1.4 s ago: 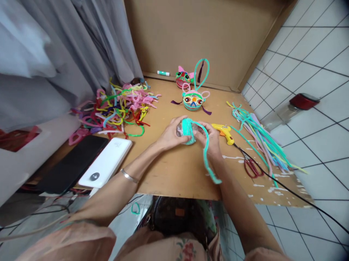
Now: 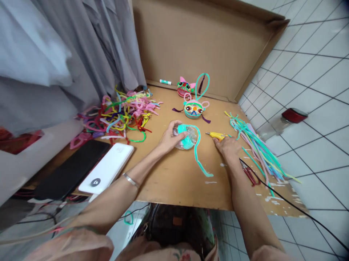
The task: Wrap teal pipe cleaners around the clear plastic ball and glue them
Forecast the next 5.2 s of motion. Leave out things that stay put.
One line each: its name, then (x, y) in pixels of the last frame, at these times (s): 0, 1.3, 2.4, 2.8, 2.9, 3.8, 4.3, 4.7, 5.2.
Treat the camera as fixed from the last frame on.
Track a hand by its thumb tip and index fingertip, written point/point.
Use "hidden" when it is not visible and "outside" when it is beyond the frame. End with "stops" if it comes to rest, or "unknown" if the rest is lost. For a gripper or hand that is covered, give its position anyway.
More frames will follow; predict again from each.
yellow hot glue gun: hidden (211, 129) (210, 129) (221, 132) (220, 134) (222, 139) stops
teal pipe cleaner: (196, 150) (202, 143) (167, 148) (179, 149) (184, 149) (213, 144) (207, 150) (198, 152) (201, 160)
left hand: (187, 134)/(182, 125) (187, 141)/(188, 131) (184, 132)/(183, 131) (191, 147)/(188, 133) (191, 146)/(189, 132) (190, 147)/(189, 126) (188, 140)/(186, 127) (187, 138)/(183, 128) (187, 143)/(186, 131)

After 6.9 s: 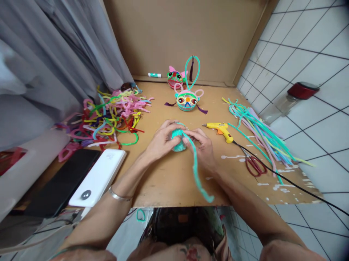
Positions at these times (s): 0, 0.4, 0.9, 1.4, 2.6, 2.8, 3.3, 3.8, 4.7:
yellow hot glue gun: (220, 129) (216, 126) (217, 117) (208, 119) (204, 119) stops
teal pipe cleaner: (195, 156) (162, 158) (150, 156) (163, 157) (156, 83) (166, 94) (161, 80) (153, 84) (153, 86)
left hand: (179, 137)/(185, 130) (172, 130)/(177, 124) (172, 132)/(177, 124) (174, 132)/(176, 127) (175, 133)/(181, 120) stops
right hand: (184, 139)/(179, 134) (212, 127)/(223, 127) (216, 125)/(223, 121) (206, 126)/(216, 122) (203, 127)/(212, 121) stops

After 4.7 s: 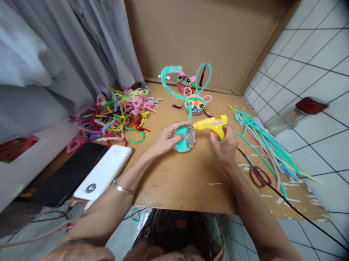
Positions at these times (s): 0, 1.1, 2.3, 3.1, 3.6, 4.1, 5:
clear plastic ball wrapped in teal: (185, 138) (185, 137) (186, 141) (185, 140) (185, 140) (185, 143) (188, 147)
yellow hot glue gun: (213, 124) (213, 124) (222, 137) stops
teal pipe cleaner: (167, 88) (169, 91) (210, 160) (207, 164) (206, 164) (205, 164) (160, 161)
left hand: (184, 137)/(190, 124) (184, 137)/(190, 124) (187, 141)/(192, 126) (187, 141)/(193, 127) (187, 149)/(193, 129) (187, 156)/(194, 135) (190, 159)/(196, 138)
right hand: (212, 133)/(219, 128) (213, 133)/(219, 129) (199, 137)/(196, 135) (195, 142)/(190, 142) (195, 143)/(189, 142) (194, 143)/(189, 142) (197, 142)/(190, 138)

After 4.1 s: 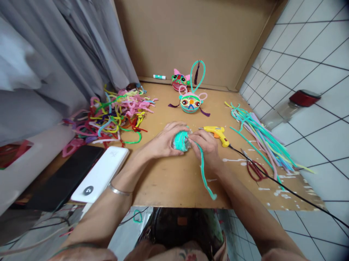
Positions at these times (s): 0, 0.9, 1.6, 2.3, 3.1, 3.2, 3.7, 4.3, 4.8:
teal pipe cleaner: (202, 161) (157, 160) (197, 161) (201, 163) (203, 162) (202, 163) (187, 168) (204, 159) (222, 105)
right hand: (190, 140)/(185, 140) (193, 139)/(186, 135) (191, 139)/(188, 138) (191, 139)/(188, 139) (191, 139)/(188, 138) (191, 139)/(188, 138) (190, 139)/(187, 139) (193, 136)/(190, 136) (195, 125)/(195, 130)

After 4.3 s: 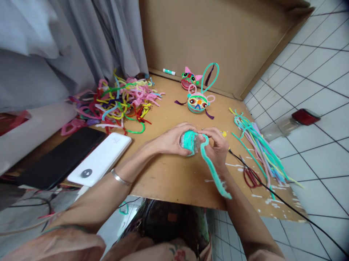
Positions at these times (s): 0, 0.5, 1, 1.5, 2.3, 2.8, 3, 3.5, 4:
clear plastic ball wrapped in teal: (189, 141) (190, 141) (187, 137) (183, 134) (186, 137) stops
yellow hot glue gun: (224, 134) (224, 134) (224, 134) (216, 133) (217, 120) (212, 121) stops
teal pipe cleaner: (207, 159) (235, 110) (213, 126) (165, 108) (156, 118) (167, 125) (158, 123) (162, 123) (168, 123)
left hand: (190, 154)/(198, 134) (190, 154)/(198, 134) (189, 144)/(190, 125) (186, 134)/(184, 121) (187, 143)/(190, 127) (187, 144)/(190, 128) (188, 144)/(190, 127) (188, 143)/(190, 129) (189, 144)/(189, 131)
right hand: (201, 135)/(197, 135) (205, 125)/(203, 130) (206, 119)/(204, 113) (212, 135)/(222, 139) (215, 128)/(221, 125) (212, 129)/(217, 125) stops

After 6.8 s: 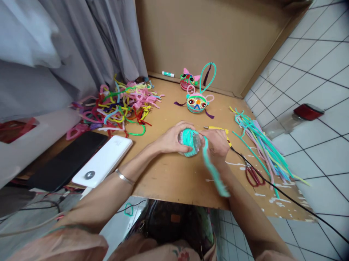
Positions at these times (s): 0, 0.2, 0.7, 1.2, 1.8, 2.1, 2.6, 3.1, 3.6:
teal pipe cleaner: (208, 159) (214, 157) (216, 160) (213, 162) (211, 162) stops
right hand: (201, 136)/(196, 136) (201, 136)/(199, 137) (197, 139)/(196, 141) (196, 140)/(194, 143) (197, 139)/(194, 141) stops

